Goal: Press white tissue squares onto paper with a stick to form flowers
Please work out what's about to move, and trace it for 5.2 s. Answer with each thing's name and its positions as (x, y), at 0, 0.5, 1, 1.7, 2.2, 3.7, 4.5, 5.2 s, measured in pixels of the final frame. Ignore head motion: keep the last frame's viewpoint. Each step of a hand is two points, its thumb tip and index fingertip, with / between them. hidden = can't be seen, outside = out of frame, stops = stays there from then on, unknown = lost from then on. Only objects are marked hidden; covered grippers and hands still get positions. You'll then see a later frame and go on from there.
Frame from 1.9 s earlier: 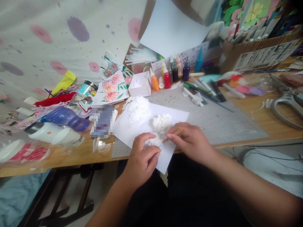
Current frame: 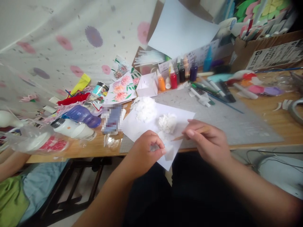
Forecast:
thin wooden stick: (187, 135) (179, 141) (177, 142) (176, 142) (175, 140) (175, 134) (179, 136) (179, 137)
small white tissue square: (166, 150) (166, 144) hidden hidden hidden hidden hidden hidden
left hand: (162, 149)/(162, 151) (160, 144)/(161, 145) (153, 143)/(156, 138) (157, 151)/(161, 146) (156, 155)/(161, 148) (152, 152)/(155, 143) (135, 133)/(134, 134) (153, 146)/(150, 139)
right hand: (188, 132)/(190, 141) (174, 140)/(175, 146) (169, 143)/(168, 146) (172, 143)/(170, 146) (171, 142)/(168, 143) (172, 135)/(170, 137) (175, 136)/(173, 139) (174, 137)/(173, 142)

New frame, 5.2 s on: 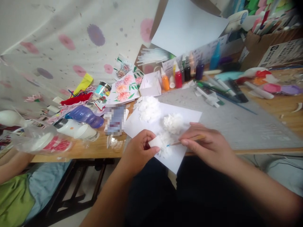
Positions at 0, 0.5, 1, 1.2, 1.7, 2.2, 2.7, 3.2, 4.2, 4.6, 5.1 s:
thin wooden stick: (187, 141) (189, 141) (190, 146) (189, 148) (187, 157) (185, 159) (187, 158) (184, 163) stops
small white tissue square: (156, 144) (156, 143) (163, 152) (163, 154) (162, 163) (161, 167) stops
left hand: (158, 149)/(155, 141) (155, 146)/(155, 142) (160, 151)/(166, 145) (159, 153)/(166, 147) (157, 162)/(159, 162) (158, 164)/(156, 168) (156, 163)/(159, 163) (154, 162)/(157, 163) (157, 165)/(158, 165) stops
right hand: (181, 140)/(181, 145) (185, 140)/(182, 144) (188, 147)/(182, 147) (186, 150)/(180, 150) (183, 158)/(174, 161) (183, 159)/(176, 163) (188, 158)/(179, 161) (183, 162)/(174, 168) (183, 163)/(175, 166) (184, 164)/(174, 168) (181, 164)/(173, 168)

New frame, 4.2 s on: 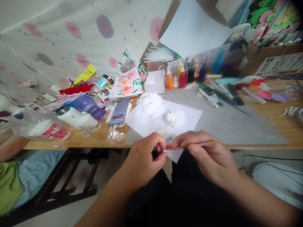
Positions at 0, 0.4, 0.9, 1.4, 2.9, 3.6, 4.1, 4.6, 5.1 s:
thin wooden stick: (191, 146) (192, 146) (192, 146) (188, 145) (185, 134) (199, 130) (197, 130) (187, 139) (189, 134)
small white tissue square: (165, 151) (165, 151) (165, 151) (164, 149) (171, 135) hidden hidden hidden hidden
left hand: (161, 152)/(163, 151) (162, 153)/(163, 152) (162, 154)/(164, 152) (161, 150)/(165, 151) (168, 134)/(168, 135) (166, 140)/(174, 137) (166, 141)/(169, 143) (165, 140)/(169, 140) (164, 140)/(168, 143)
right hand: (189, 147)/(183, 148) (190, 147)/(182, 149) (188, 147)/(181, 149) (184, 146)/(179, 148) (179, 135)/(178, 137) (192, 130)/(190, 134) (192, 130)/(191, 133) (180, 140)/(178, 140) (184, 135)/(180, 136)

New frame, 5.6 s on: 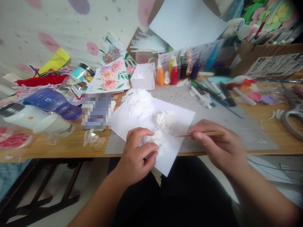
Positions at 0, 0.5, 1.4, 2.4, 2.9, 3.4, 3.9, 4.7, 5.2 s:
thin wooden stick: (200, 134) (191, 138) (186, 172) (197, 146) (199, 125) (191, 122) (180, 133) (182, 143) (176, 145)
small white tissue square: hidden hidden hidden hidden (175, 128) (171, 134) (158, 150) (160, 147) hidden
left hand: (154, 149)/(159, 150) (152, 149)/(158, 151) (151, 150)/(158, 150) (152, 150)/(158, 150) (151, 149)/(158, 150) (152, 148)/(158, 150) (152, 152)/(156, 151) (155, 144)/(158, 149) (149, 143)/(152, 144)
right hand: (190, 138)/(187, 139) (182, 139)/(180, 138) (172, 168)/(166, 163) (185, 143)/(179, 141) (192, 125)/(187, 128) (189, 119)/(187, 126) (177, 133)/(172, 137) (177, 143)/(172, 146) (168, 146)/(164, 148)

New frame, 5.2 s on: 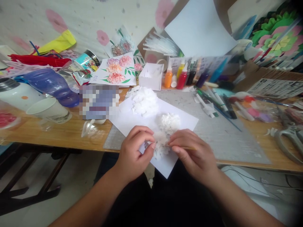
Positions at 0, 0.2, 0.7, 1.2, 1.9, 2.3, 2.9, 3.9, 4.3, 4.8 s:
thin wooden stick: (182, 148) (180, 149) (193, 137) (219, 148) (190, 188) (211, 178) (251, 133) (233, 127) (235, 128) (238, 127)
white paper sheet with tissue flowers: (154, 127) (154, 127) (154, 127) (152, 128) (148, 131) (153, 131) (167, 122) (179, 118) stops
left hand: (152, 143)/(156, 144) (149, 144)/(154, 145) (146, 149)/(154, 145) (157, 172)/(160, 144) (123, 163)/(132, 150) (131, 162)/(138, 149) (143, 156)/(150, 149) (189, 137)/(205, 138) (190, 139)/(201, 138) (190, 137)/(200, 135)
right hand: (173, 148)/(170, 149) (170, 148)/(168, 150) (191, 135)/(186, 140) (232, 144)/(218, 147) (194, 185)/(181, 184) (218, 165)/(201, 167) (247, 123)/(234, 133) (226, 126)/(224, 129) (229, 126)/(228, 131) (229, 125)/(227, 129)

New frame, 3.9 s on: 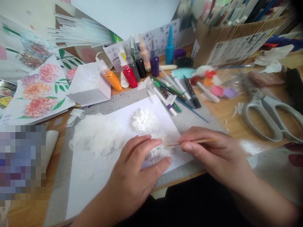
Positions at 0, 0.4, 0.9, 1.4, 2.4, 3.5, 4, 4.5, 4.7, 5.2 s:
thin wooden stick: (190, 143) (193, 145) (195, 142) (192, 153) (187, 147) (190, 146) (197, 155) (189, 157) (187, 151) (188, 161)
small white tissue square: hidden hidden hidden hidden hidden (162, 151) (166, 159) (164, 155) hidden hidden
left hand: (151, 164)/(168, 160) (153, 164)/(164, 159) (153, 163)/(162, 157) (154, 164)/(162, 155) (103, 151)/(104, 140) (157, 157)/(161, 161) (156, 155)/(160, 159) (152, 161)/(156, 157) (154, 159)/(158, 154) (153, 153)/(158, 156)
right hand: (182, 144)/(181, 148) (185, 144)/(186, 151) (185, 144)/(184, 148) (184, 155)/(181, 158) (180, 151)/(178, 152) (182, 146)/(183, 153) (189, 154)/(189, 163) (177, 158)/(175, 160) (175, 153)/(174, 158) (181, 163)/(179, 167)

